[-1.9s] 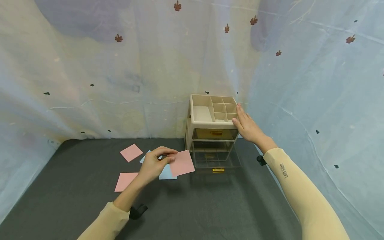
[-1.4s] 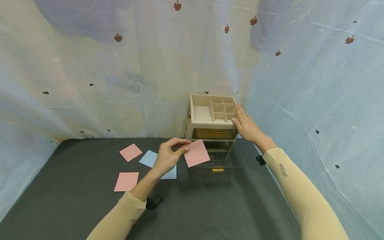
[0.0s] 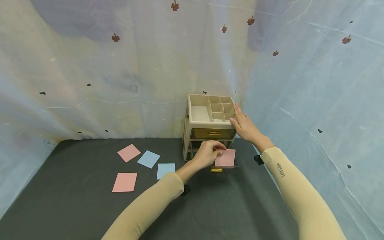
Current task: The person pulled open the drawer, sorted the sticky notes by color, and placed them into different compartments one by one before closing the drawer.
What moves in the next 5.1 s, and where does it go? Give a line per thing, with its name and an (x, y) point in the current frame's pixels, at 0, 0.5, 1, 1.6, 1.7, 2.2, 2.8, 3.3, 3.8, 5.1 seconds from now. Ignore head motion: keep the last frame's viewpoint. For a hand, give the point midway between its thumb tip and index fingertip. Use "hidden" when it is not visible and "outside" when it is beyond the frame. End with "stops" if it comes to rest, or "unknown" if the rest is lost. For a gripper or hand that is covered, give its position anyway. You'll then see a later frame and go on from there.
left hand: (222, 151) (220, 156) (218, 158) (218, 156) (218, 156) (221, 153) (213, 150) (187, 145) (160, 146) (120, 173)

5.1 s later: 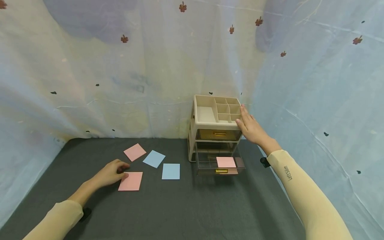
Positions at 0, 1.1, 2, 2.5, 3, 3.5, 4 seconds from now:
pink sticky note pad: (131, 181) (131, 181) (130, 182) (130, 182) (135, 178) (146, 166) (158, 155)
left hand: (126, 172) (125, 178) (124, 175) (125, 174) (130, 169) (138, 158) (147, 146)

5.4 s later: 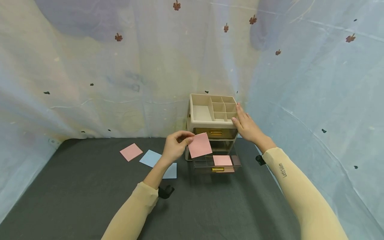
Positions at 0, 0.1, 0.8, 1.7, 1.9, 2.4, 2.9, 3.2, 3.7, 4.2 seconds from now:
pink sticky note pad: (200, 145) (202, 146) (207, 158) (204, 162) stops
left hand: (191, 137) (194, 138) (205, 149) (202, 155) (201, 156) (201, 158) (202, 156) (202, 153) (194, 147) (176, 142)

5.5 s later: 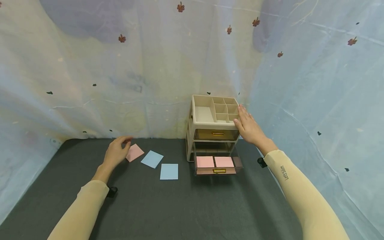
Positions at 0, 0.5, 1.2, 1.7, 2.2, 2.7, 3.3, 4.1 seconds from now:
pink sticky note pad: (134, 153) (134, 153) (133, 153) (133, 153) (133, 153) (134, 151) (136, 149) (144, 143)
left hand: (128, 140) (124, 147) (121, 153) (121, 155) (121, 154) (123, 151) (124, 146) (131, 141)

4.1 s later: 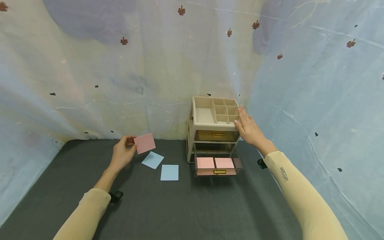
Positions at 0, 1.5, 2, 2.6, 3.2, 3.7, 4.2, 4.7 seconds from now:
pink sticky note pad: (145, 143) (179, 137) (192, 138) (207, 144) (215, 152) (219, 159) (220, 162) (219, 163)
left hand: (132, 141) (168, 135) (180, 136) (196, 140) (207, 147) (212, 153) (214, 157) (212, 159)

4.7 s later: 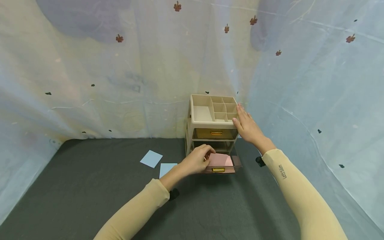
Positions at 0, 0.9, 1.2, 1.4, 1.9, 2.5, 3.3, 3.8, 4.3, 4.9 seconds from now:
left hand: (210, 157) (206, 158) (205, 159) (205, 158) (207, 158) (215, 154) (219, 163) (219, 175) (218, 179) (216, 174)

